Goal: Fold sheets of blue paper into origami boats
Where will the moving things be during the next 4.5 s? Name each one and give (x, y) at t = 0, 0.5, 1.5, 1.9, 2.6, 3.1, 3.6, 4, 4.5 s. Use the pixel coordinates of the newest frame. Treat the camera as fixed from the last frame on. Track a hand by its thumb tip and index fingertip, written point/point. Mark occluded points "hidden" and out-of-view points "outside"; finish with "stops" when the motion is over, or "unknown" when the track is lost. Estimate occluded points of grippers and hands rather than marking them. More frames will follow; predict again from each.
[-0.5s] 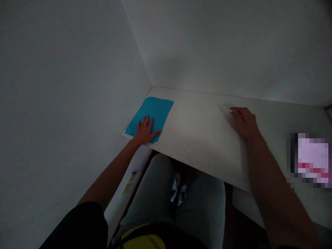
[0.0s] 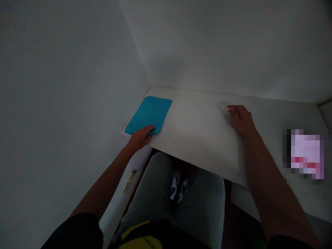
blue paper sheet: (150, 116) (150, 116) (164, 117) (159, 114) (173, 110) (203, 124) (211, 121) (215, 107) (212, 109)
blue paper sheet: hidden hidden hidden (153, 115) (162, 111) stops
left hand: (150, 136)/(154, 127) (151, 131)/(151, 133) (153, 137)/(158, 136) (144, 133)/(147, 133) (178, 115)/(184, 116) (224, 134)/(226, 116) (188, 141)/(196, 120) (199, 111)/(198, 111) (197, 110)/(196, 97)
right hand: (230, 109)/(226, 108) (230, 109)/(226, 108) (229, 108)/(224, 109) (229, 108)/(224, 109) (217, 118)/(221, 105) (217, 127)/(211, 122) (221, 125)/(216, 120) (231, 112)/(228, 113) (227, 115)/(242, 96)

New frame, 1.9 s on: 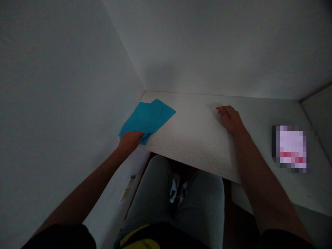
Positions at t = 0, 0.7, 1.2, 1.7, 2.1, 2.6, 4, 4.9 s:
blue paper sheet: (154, 118) (165, 113) (196, 124) (203, 121) (206, 108) (203, 110) (204, 116) (200, 110)
blue paper sheet: (148, 119) (155, 115) stops
left hand: (140, 137)/(143, 136) (170, 118)/(176, 118) (214, 133)/(215, 115) (183, 142)/(190, 121) (191, 112)/(191, 112) (190, 112)/(188, 100) (199, 113)/(196, 103) (207, 125)/(210, 120)
right hand: (219, 108)/(215, 110) (208, 118)/(212, 106) (210, 127)/(204, 122) (212, 124)/(208, 120) (220, 112)/(218, 113) (217, 115)/(230, 96) (208, 134)/(206, 119) (218, 111)/(216, 111)

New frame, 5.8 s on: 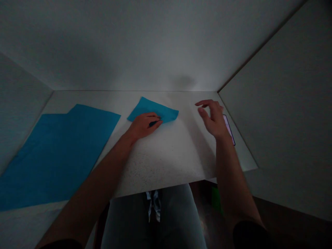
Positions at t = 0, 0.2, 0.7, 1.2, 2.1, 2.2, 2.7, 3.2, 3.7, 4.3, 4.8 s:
blue paper sheet: (153, 111) (154, 111) (155, 112) (164, 112) (161, 117) (162, 116) (168, 120) (167, 123) stops
left hand: (161, 122)/(161, 124) (159, 119)/(160, 116) (158, 120)/(152, 107) (155, 127)/(161, 113) (163, 127)/(159, 118) (160, 128)/(160, 118) (153, 124)/(164, 123) (153, 120)/(160, 122) (160, 130)/(163, 121) (160, 128)/(163, 121) (159, 128)/(156, 114)
right hand: (198, 108)/(195, 105) (165, 117)/(165, 109) (166, 117)/(160, 114) (170, 115)/(168, 109) (163, 125)/(167, 117) (167, 119)/(169, 112) (172, 112)/(171, 108) (167, 124)/(164, 112) (167, 119)/(166, 117) (174, 115)/(178, 110) (176, 118)/(178, 114)

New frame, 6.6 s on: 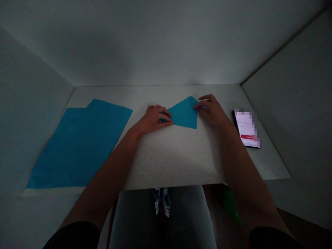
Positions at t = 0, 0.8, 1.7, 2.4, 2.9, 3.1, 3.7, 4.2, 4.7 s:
blue paper sheet: (183, 114) (181, 113) (177, 108) (183, 106) (180, 97) (180, 97) (181, 99) (177, 114) (175, 114)
left hand: (171, 123)/(171, 123) (169, 123)/(163, 111) (163, 105)/(158, 101) (162, 108)/(164, 100) (166, 102)/(159, 101) (168, 107)/(161, 105) (170, 116)/(164, 112) (177, 126)/(168, 110) (177, 126)/(177, 105)
right hand: (199, 109)/(194, 108) (193, 103)/(193, 99) (195, 103)/(198, 100) (200, 101)/(197, 95) (198, 98)/(201, 96) (198, 97)/(199, 96) (196, 100)/(200, 94) (193, 104)/(195, 105) (182, 114)/(182, 97)

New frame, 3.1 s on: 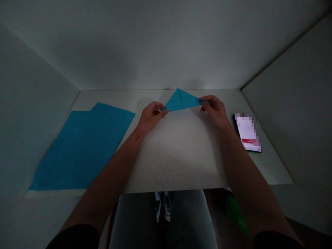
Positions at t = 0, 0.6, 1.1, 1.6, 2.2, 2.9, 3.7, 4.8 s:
blue paper sheet: (181, 101) (182, 103) (179, 118) (177, 118) (176, 117) (179, 114) (184, 116) (176, 120)
left hand: (169, 111)/(163, 109) (171, 119)/(165, 115) (178, 129)/(170, 114) (178, 130)/(178, 109) (174, 125)/(176, 109) (168, 116)/(173, 105) (182, 130)/(179, 105) (164, 116)/(174, 108)
right hand: (198, 101)/(200, 100) (197, 104)/(200, 99) (194, 108)/(196, 109) (184, 118)/(184, 101) (177, 124)/(176, 103) (179, 119)/(178, 103) (180, 117)/(178, 111) (185, 117)/(179, 112)

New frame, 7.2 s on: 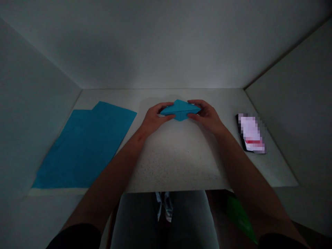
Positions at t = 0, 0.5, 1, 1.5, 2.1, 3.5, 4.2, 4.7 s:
blue paper sheet: (181, 110) (182, 113) (177, 117) (177, 113) (179, 115) (179, 109) (178, 105) (170, 108)
left hand: (175, 115)/(173, 104) (176, 124)/(173, 122) (180, 126)/(172, 121) (168, 115)/(170, 109) (176, 117)/(172, 105) (176, 111)/(172, 114) (154, 95)/(154, 106) (148, 92)/(151, 103)
right hand: (186, 116)/(186, 103) (182, 116)/(182, 104) (178, 122)/(175, 103) (185, 113)/(179, 108) (183, 113)/(185, 109) (181, 116)/(187, 116) (201, 97)/(195, 112) (187, 113)/(189, 108)

